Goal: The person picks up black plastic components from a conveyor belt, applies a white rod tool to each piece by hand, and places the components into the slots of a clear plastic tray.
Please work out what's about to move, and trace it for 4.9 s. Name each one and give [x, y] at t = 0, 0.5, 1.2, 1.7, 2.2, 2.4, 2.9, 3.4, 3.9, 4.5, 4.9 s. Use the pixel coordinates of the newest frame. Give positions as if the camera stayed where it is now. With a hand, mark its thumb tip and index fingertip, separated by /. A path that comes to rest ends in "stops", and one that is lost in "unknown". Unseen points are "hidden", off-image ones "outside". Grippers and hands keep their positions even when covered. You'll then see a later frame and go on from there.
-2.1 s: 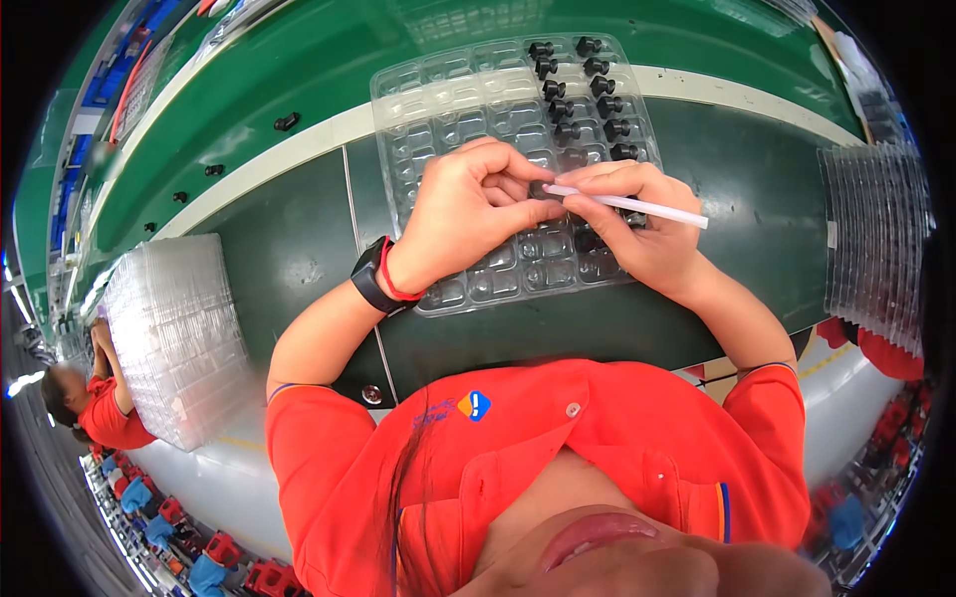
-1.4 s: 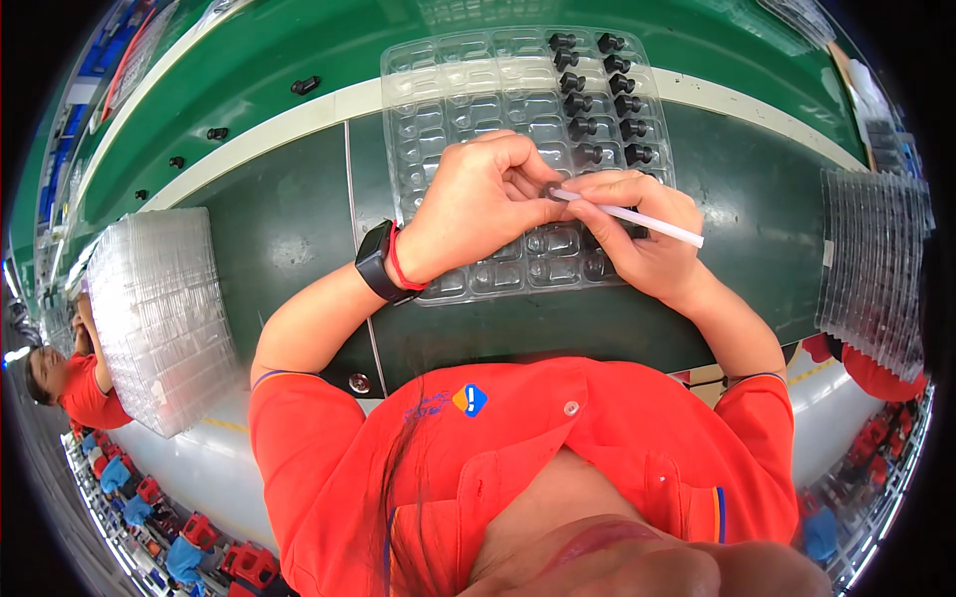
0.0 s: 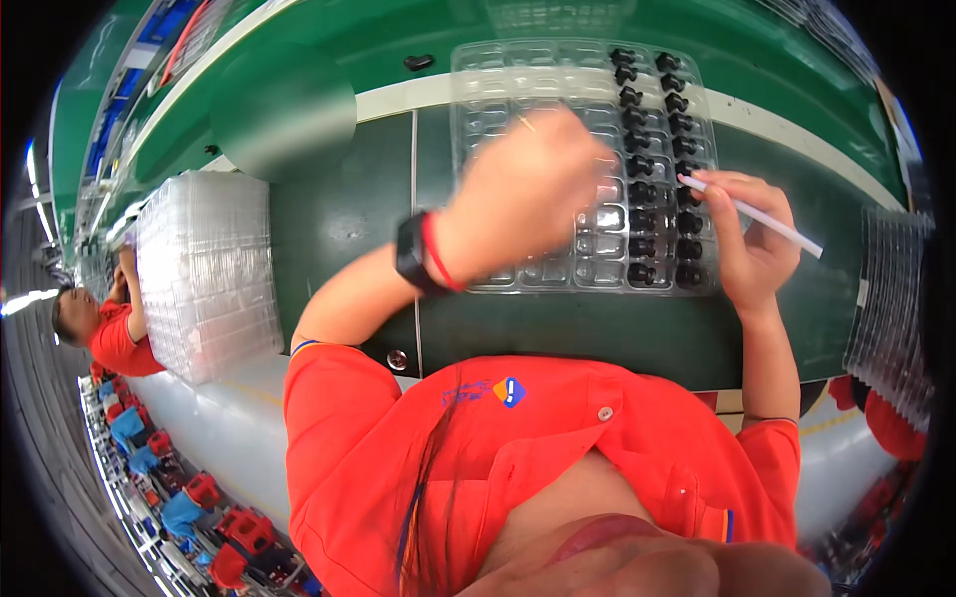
white rod tool: [750, 213] [738, 216] [685, 236] [674, 239] [691, 238] [687, 237] [690, 236] [691, 239] [717, 234] [677, 236] [668, 243]
black plastic component: [418, 61] [420, 36] [623, 210] [612, 216] [563, 41] [567, 50] stops
black plastic component: [364, 74] [364, 74] [364, 74] [364, 74] [364, 74] [364, 74] [364, 74] [406, 49] [550, 103] [616, 213] [608, 220]
left hand: [590, 184]/[592, 161] [430, 48]/[423, 34] [614, 230]/[604, 210] [611, 230]/[602, 215] [565, 58]/[566, 34] [569, 57]/[572, 41] [384, 65]/[380, 41] [411, 65]/[405, 44] [528, 124]/[524, 100] [601, 230]/[597, 212] [601, 234]/[595, 219]
right hand: [714, 192]/[721, 187] [701, 193]/[707, 185] [640, 227]/[644, 215] [632, 229]/[638, 218] [654, 225]/[657, 219] [649, 227]/[652, 220] [651, 224]/[653, 218] [652, 225]/[657, 219] [672, 219]/[677, 210] [637, 227]/[637, 215] [631, 229]/[630, 217]

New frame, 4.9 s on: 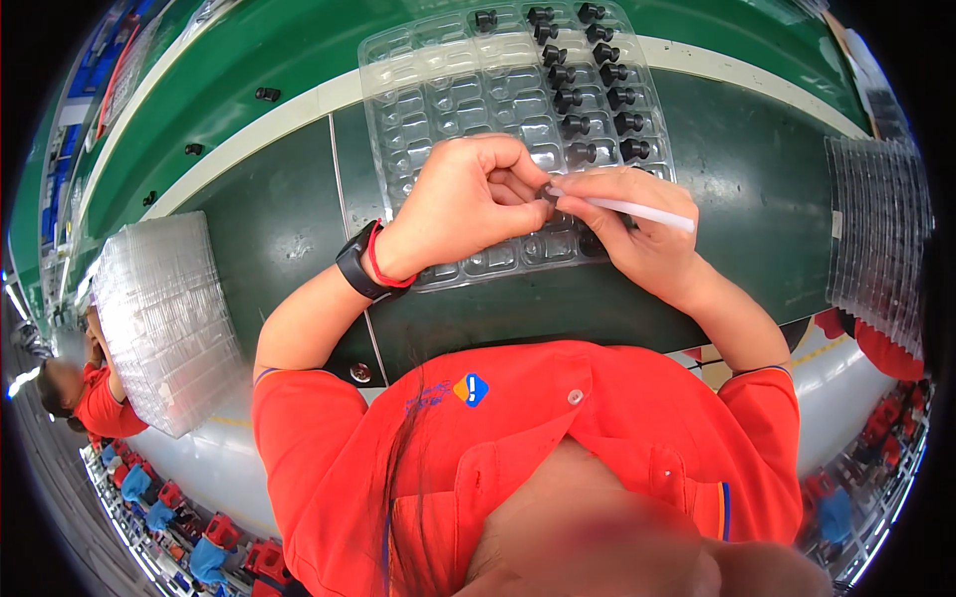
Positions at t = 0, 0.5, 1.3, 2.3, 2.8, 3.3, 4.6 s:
white rod tool: [620, 206] [649, 200] [640, 197] [665, 204] [626, 200] [621, 200] [638, 204]
black plastic component: [547, 194] [480, 31] [486, 35] stops
black plastic component: [267, 94] [267, 94] [267, 94] [543, 162] [546, 184] [545, 187] [492, 61]
left hand: [546, 208]/[537, 192] [476, 48]/[481, 27] [491, 38]/[487, 22] [536, 172]/[533, 140] [558, 202]/[534, 181] [557, 203]/[534, 180] [276, 85]/[264, 67]
right hand: [578, 197]/[573, 185] [601, 193]/[599, 183] [595, 193]/[594, 187] [612, 189]/[612, 175] [581, 197]/[578, 182] [576, 196]/[573, 180] [588, 199]/[590, 189]

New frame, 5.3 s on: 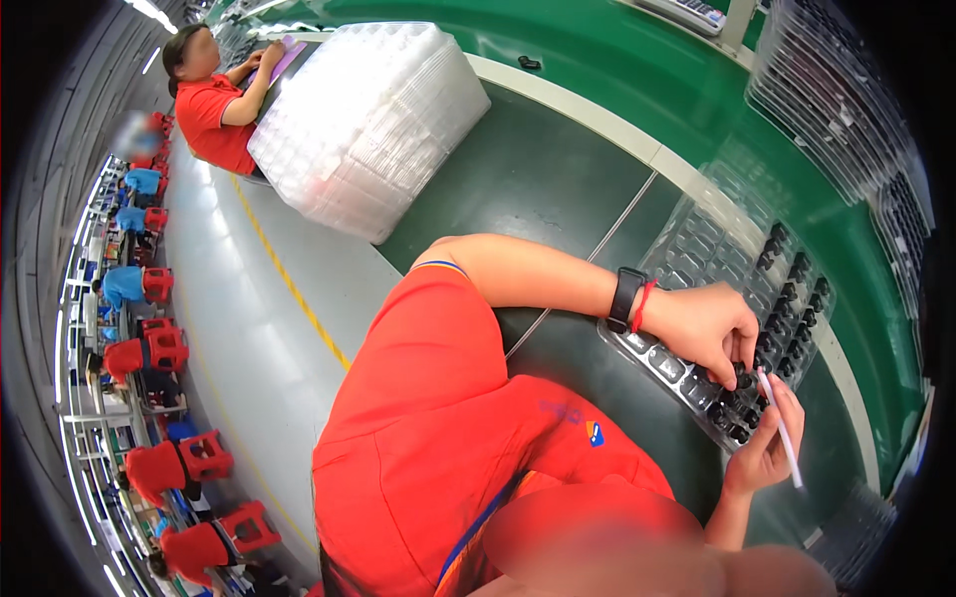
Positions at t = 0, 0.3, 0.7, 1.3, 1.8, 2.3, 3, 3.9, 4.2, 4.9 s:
white rod tool: [780, 427] [767, 412] [754, 406] [753, 406] [765, 418] [753, 409] [755, 409] [752, 400] [753, 404] [757, 413]
black plastic component: [745, 379] [736, 361] [730, 357] [732, 357] [736, 350] [756, 269] [760, 278] stops
black plastic component: [529, 63] [529, 63] [529, 63] [529, 63] [529, 63] [529, 63] [585, 87] [729, 352] [726, 354] [732, 346]
left hand: [729, 388]/[742, 368] [723, 376]/[725, 349] [717, 371]/[719, 348] [718, 369]/[719, 346] [722, 352]/[730, 332] [745, 273]/[756, 263] [592, 88]/[582, 70] [713, 365]/[717, 342] [712, 365]/[716, 344] [722, 349]/[732, 332]
right hand: [772, 406]/[776, 384] [752, 390]/[761, 381] [741, 382]/[750, 379] [738, 382]/[746, 377] [748, 387]/[756, 382] [739, 385]/[747, 383] [740, 386]/[747, 383] [737, 380]/[745, 372] unknown

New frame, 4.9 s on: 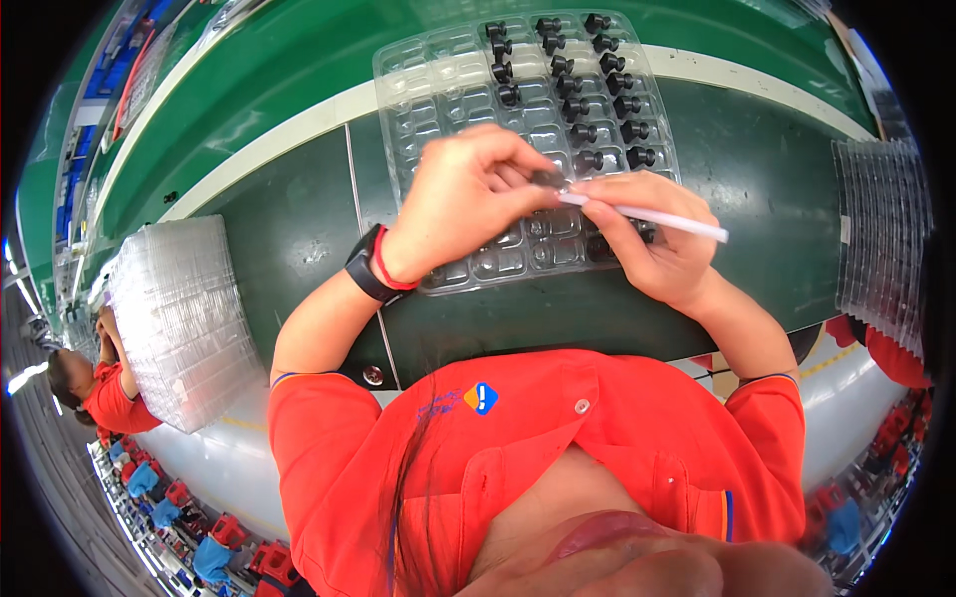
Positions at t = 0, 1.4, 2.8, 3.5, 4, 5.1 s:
white rod tool: [642, 215] [686, 185] hidden [718, 49] [707, 52] [709, 50]
black plastic component: [550, 181] hidden hidden [523, 114] stops
left hand: [548, 189]/[541, 165] [477, 85]/[475, 68] [308, 100]/[306, 106] [194, 590]/[225, 553] outside [235, 129]/[233, 131]
right hand: [594, 205]/[592, 193] [652, 181]/[648, 168] outside [713, 40]/[699, 36] [700, 39]/[686, 38] [705, 41]/[685, 37]

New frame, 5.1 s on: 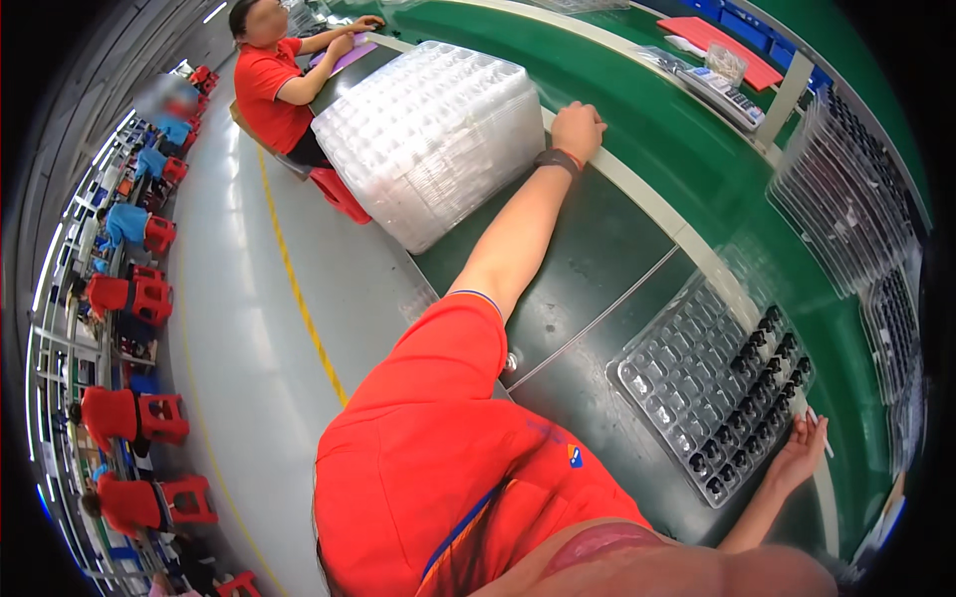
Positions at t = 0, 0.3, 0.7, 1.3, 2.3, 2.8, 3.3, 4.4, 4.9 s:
white rod tool: [820, 431] [823, 436] [832, 446] [740, 421] [736, 418] [694, 462] [670, 418] [700, 448] [734, 444]
black plastic component: hidden hidden [712, 234] [700, 371] [702, 378] [726, 347] hidden [733, 375] [733, 375]
black plastic component: hidden hidden hidden [672, 163] [672, 163] [672, 163] [672, 163] hidden [717, 214]
left hand: [599, 124]/[596, 122] [601, 133]/[599, 125] [726, 241]/[726, 233] [706, 388]/[714, 372] [707, 391]/[710, 373] [723, 361]/[747, 354] [715, 362]/[730, 358] [603, 127]/[590, 96] [708, 219]/[710, 205]
right hand: [824, 425]/[819, 412] [827, 430]/[821, 417] [831, 428]/[830, 418] [726, 403]/[736, 394] [721, 400]/[731, 389] [693, 426]/[702, 421] [667, 409]/[680, 407] [692, 422]/[700, 416] [723, 418]/[729, 412]

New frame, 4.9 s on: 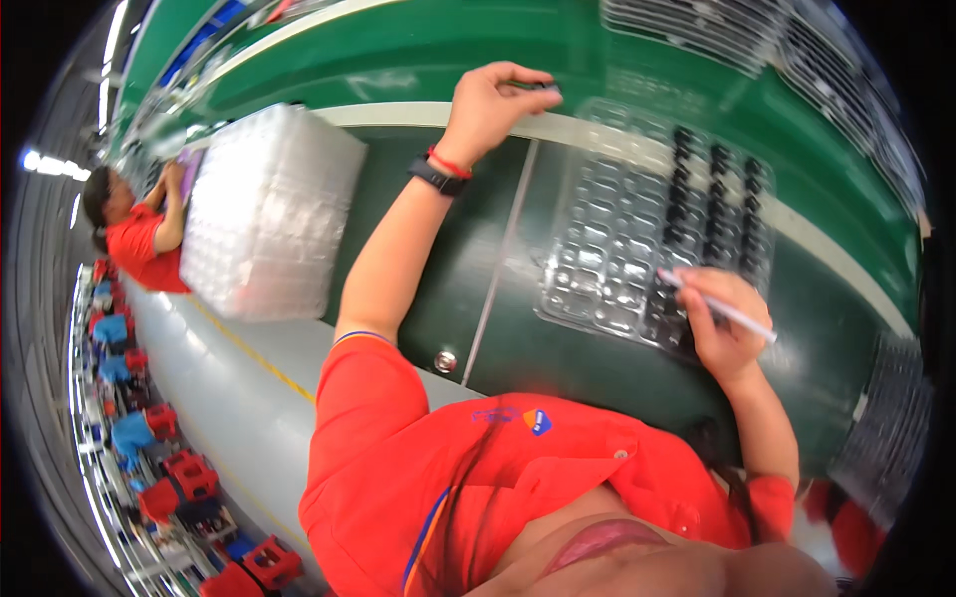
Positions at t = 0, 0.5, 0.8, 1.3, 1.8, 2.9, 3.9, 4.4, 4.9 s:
white rod tool: [717, 306] [715, 274] [703, 274] [700, 275] [701, 273] [673, 355] [680, 339] [681, 336] [744, 276]
black plastic component: [544, 88] [662, 239] [658, 241] [657, 243] [654, 244] [671, 257] [671, 257] [671, 257] hidden
black plastic component: hidden [335, 96] [335, 96] [335, 96] [335, 96] [335, 96] [385, 69] [412, 57] [661, 245]
left hand: [549, 96]/[543, 81] [651, 260]/[643, 241] [650, 259]/[641, 239] [653, 261]/[643, 242] [654, 263]/[641, 245] [545, 95]/[546, 62] [387, 75]/[378, 73] [428, 48]/[417, 48] [643, 256]/[648, 237]
right hand: [689, 285]/[689, 277] [683, 266]/[688, 251] [673, 266]/[676, 252] [672, 265]/[673, 250] [677, 263]/[676, 248] [655, 318]/[656, 311] [658, 312]/[657, 305] [655, 310]/[660, 301] [715, 266]/[719, 247]

